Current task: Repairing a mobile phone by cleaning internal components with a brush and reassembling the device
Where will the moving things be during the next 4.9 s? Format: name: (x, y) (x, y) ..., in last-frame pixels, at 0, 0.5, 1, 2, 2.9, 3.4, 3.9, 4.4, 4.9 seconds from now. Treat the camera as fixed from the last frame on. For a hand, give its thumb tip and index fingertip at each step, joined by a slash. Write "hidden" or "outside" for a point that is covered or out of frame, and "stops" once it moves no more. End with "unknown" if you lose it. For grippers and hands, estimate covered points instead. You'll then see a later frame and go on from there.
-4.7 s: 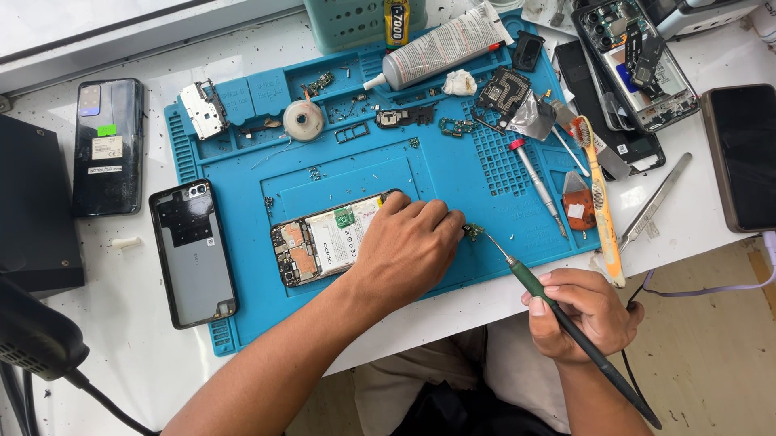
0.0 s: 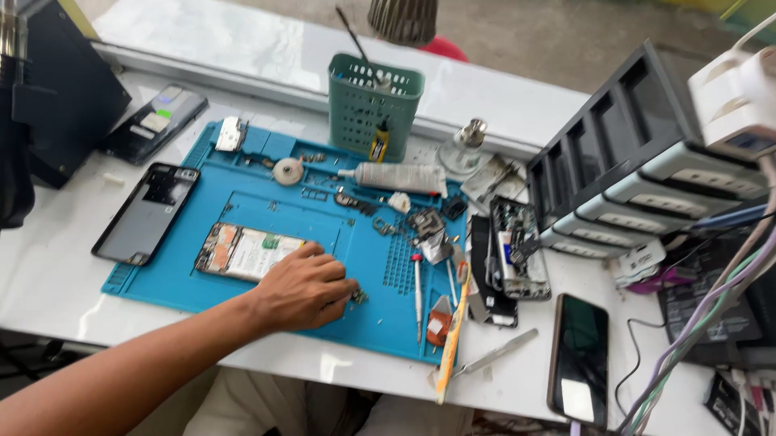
small green circuit board: (359, 297) (354, 299) (354, 294) (327, 271) (316, 305) (315, 300) (316, 302) (325, 297) (326, 302)
left hand: (352, 296)/(348, 293) (349, 302)/(348, 292) (349, 293)/(337, 290) (321, 274)/(319, 271) (298, 296)/(303, 304) (303, 292)/(312, 298) (306, 294)/(320, 300) (311, 293)/(305, 296) (312, 300)/(305, 302)

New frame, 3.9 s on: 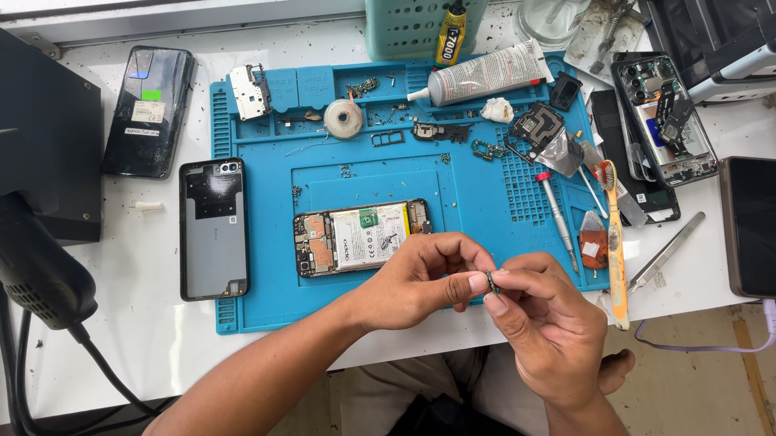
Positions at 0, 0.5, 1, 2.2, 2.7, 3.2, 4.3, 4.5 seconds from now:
left hand: (485, 279)/(494, 278) (482, 274)/(471, 277) (486, 281)/(473, 283) stops
right hand: (495, 300)/(499, 277) (508, 286)/(509, 269) (510, 279)/(499, 279) (512, 275)/(499, 277) (511, 276)/(502, 278) (509, 275)/(498, 278) (513, 284)/(505, 278) (512, 283)/(502, 280)

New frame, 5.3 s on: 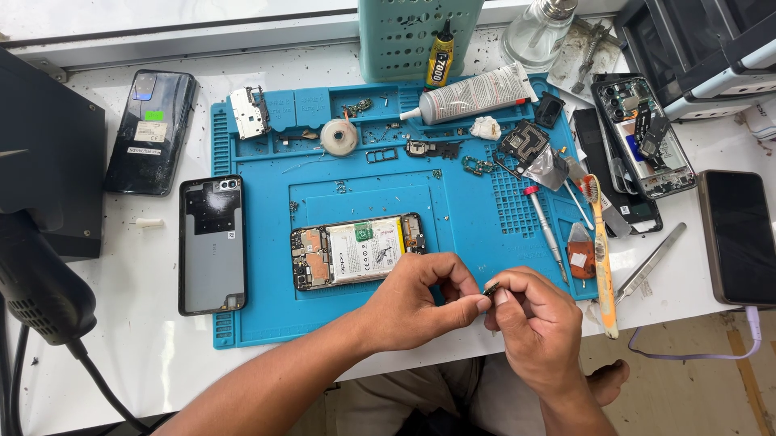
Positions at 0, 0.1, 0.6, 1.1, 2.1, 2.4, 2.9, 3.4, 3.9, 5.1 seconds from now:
small green circuit board: (491, 291) (491, 289) (491, 288) (492, 288) (491, 288) (485, 281) (467, 277) (461, 243) (455, 240) (453, 236)
yellow toothbrush: (603, 256) (603, 256) (603, 256) (603, 256) (603, 256) (603, 256) (603, 256) (631, 246) (518, 285) (506, 289)
left hand: (487, 302)/(475, 305) (487, 300)/(473, 304) (481, 291)/(471, 294) (482, 290)/(472, 294) (482, 296)/(475, 300) (478, 287)/(483, 267) (463, 276)/(467, 280) (456, 253)/(463, 236) (451, 246)/(458, 231) (444, 238)/(456, 227)
right hand: (503, 287)/(488, 292) (503, 288)/(489, 291) (506, 295)/(494, 294) (503, 297)/(493, 293) (504, 298)/(495, 299) (498, 297)/(491, 294) (575, 284)/(587, 270) (610, 295)/(632, 252) (520, 331)/(523, 279) (512, 325)/(512, 280)

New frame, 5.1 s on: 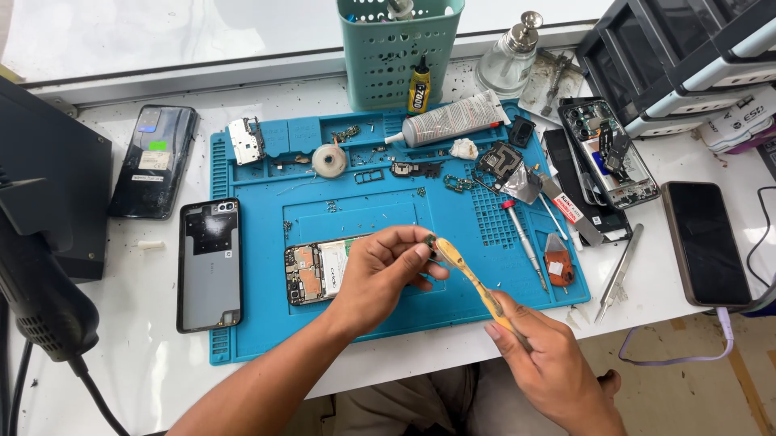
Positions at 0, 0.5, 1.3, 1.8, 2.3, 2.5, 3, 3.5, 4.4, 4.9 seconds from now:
small green circuit board: (433, 247) (433, 260) (445, 257) (441, 267) (467, 312) (472, 323) (465, 291) (466, 307) (481, 321) (480, 313)
yellow toothbrush: (484, 294) (466, 298) (483, 292) (527, 271) (578, 262) (578, 268) (567, 268) (551, 271) stops
left hand: (425, 249)/(436, 239) (425, 250)/(436, 235) (432, 254)/(446, 246) (432, 259)/(443, 256) (461, 300)/(475, 301) (469, 321)/(483, 314) (460, 302)/(469, 273) (459, 311)/(472, 276) (474, 325)/(479, 310) (449, 280)/(450, 262)
right hand: (493, 330)/(493, 288) (473, 334)/(464, 299) (485, 328)/(491, 289) (535, 315)/(540, 285) (581, 291)/(593, 271) (563, 303)/(588, 273) (566, 313)/(581, 277) (503, 329)/(500, 297) (478, 327)/(480, 324) (484, 325)/(481, 313)

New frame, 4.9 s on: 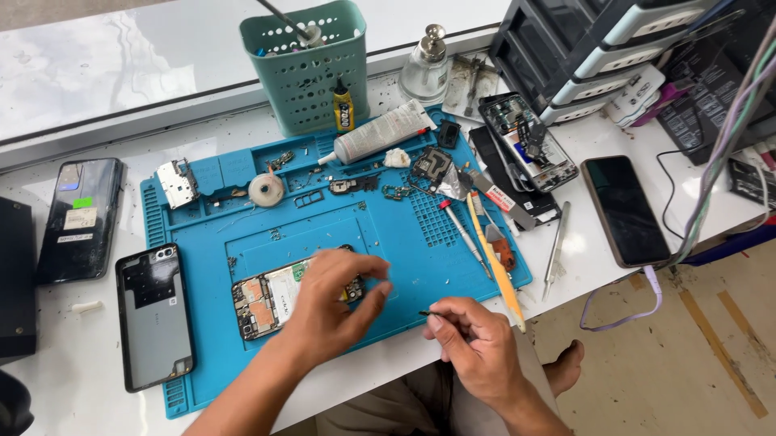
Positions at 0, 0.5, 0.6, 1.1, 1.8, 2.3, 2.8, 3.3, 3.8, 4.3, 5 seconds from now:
small green circuit board: (428, 314) (427, 308) (430, 309) (421, 309) hidden hidden hidden hidden (419, 274) (400, 296) (411, 297)
opened Oppo phone with exposed white battery: (295, 293) (302, 287) (301, 286) (308, 282) (376, 313) (394, 313) (421, 263) (369, 260) (337, 245) (335, 241) (342, 246)
left hand: (390, 288)/(389, 270) (311, 325)/(291, 263) (312, 324)/(289, 261) (323, 318)/(303, 255) (383, 348)/(380, 261) (396, 344)/(393, 268) (364, 293)/(277, 234) (362, 277)/(367, 296) (328, 250)/(349, 241) (331, 253)/(352, 249) (334, 255)/(355, 243)
right hand: (433, 324)/(430, 313) (433, 323)/(426, 313) (435, 319)/(427, 313) (423, 315)/(417, 319) (447, 334)/(431, 340) (432, 305)/(443, 327) (482, 280)/(454, 279) (425, 284)/(406, 271) (428, 287)/(429, 275) (406, 310)/(413, 291) (411, 311)/(424, 294)

